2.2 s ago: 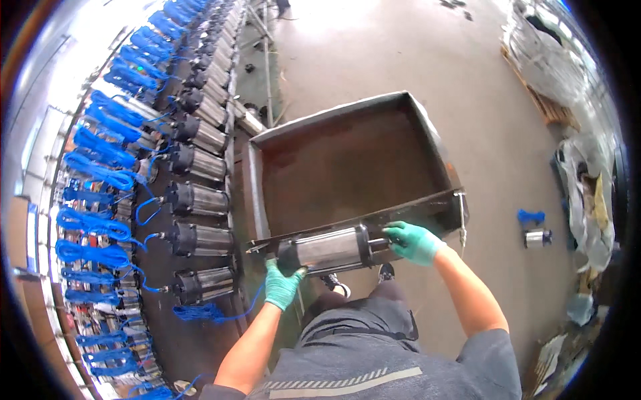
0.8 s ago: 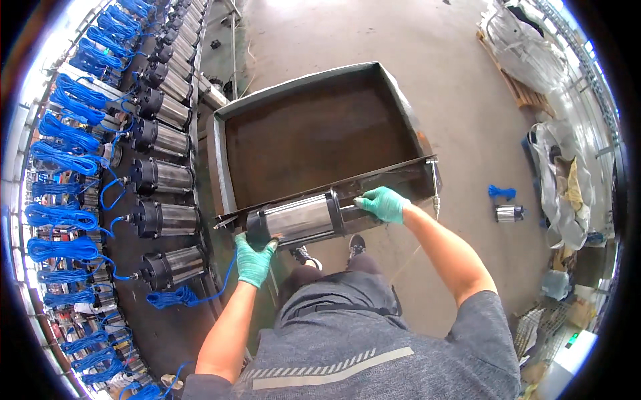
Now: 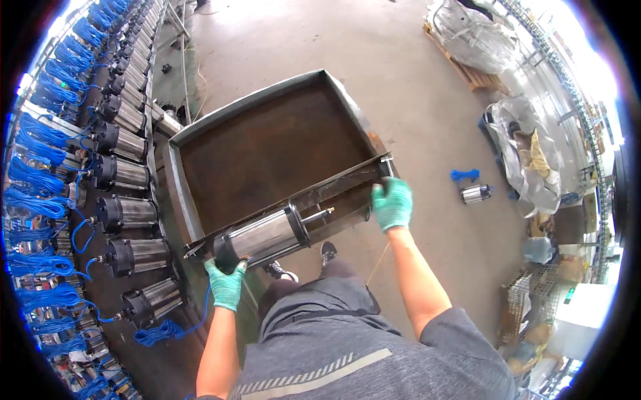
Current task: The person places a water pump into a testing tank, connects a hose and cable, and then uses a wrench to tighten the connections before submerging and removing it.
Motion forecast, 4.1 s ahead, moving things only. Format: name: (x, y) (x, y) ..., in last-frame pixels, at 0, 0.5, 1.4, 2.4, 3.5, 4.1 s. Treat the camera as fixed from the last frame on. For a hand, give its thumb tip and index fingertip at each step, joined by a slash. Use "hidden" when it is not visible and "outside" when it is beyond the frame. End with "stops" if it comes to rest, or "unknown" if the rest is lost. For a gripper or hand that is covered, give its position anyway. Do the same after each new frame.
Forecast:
air hose with metal nozzle: (390, 170) (391, 179) (350, 236) (354, 236) (390, 178) (390, 178)
left hand: (243, 263)/(221, 256) (241, 261)/(220, 258) (241, 261)/(220, 260) (242, 262)/(219, 259) (228, 258)/(215, 256) (200, 248)/(200, 245)
right hand: (374, 185)/(386, 182) (377, 154)/(387, 148) (338, 201)/(335, 205) (335, 201)/(333, 206) (326, 176)/(332, 170) (277, 214)/(279, 208)

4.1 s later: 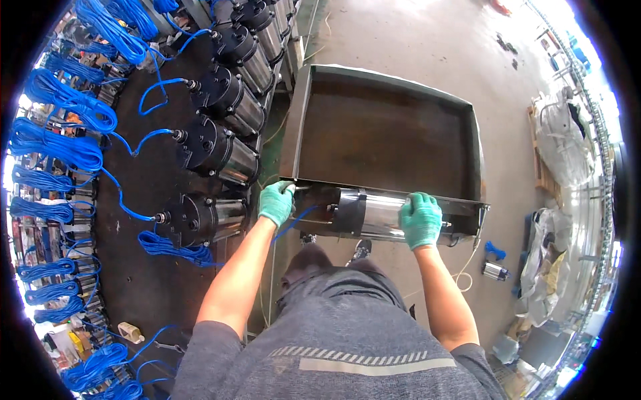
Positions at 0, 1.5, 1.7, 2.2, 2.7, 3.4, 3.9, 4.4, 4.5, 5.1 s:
metal T-handle socket wrench: (296, 188) (318, 210) (319, 209) (320, 209) (320, 209) (312, 206) (305, 205) (309, 207) (311, 207) (316, 209)
left hand: (294, 187)/(294, 184) (316, 217)/(315, 208) (314, 215)/(315, 199) (314, 213)/(317, 194) (313, 219)/(317, 198) (308, 193)/(305, 212) (307, 219)/(295, 211) (308, 215)/(307, 207) (308, 212)/(309, 202) (314, 216)/(313, 205)

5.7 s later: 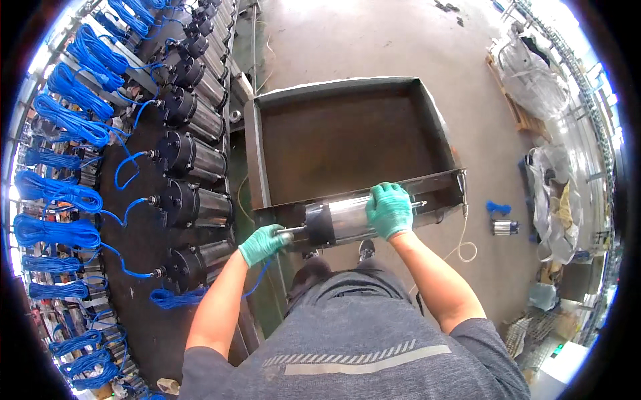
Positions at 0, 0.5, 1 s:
left hand: (292, 240)/(288, 235) (284, 220)/(284, 231) (290, 242)/(286, 235)

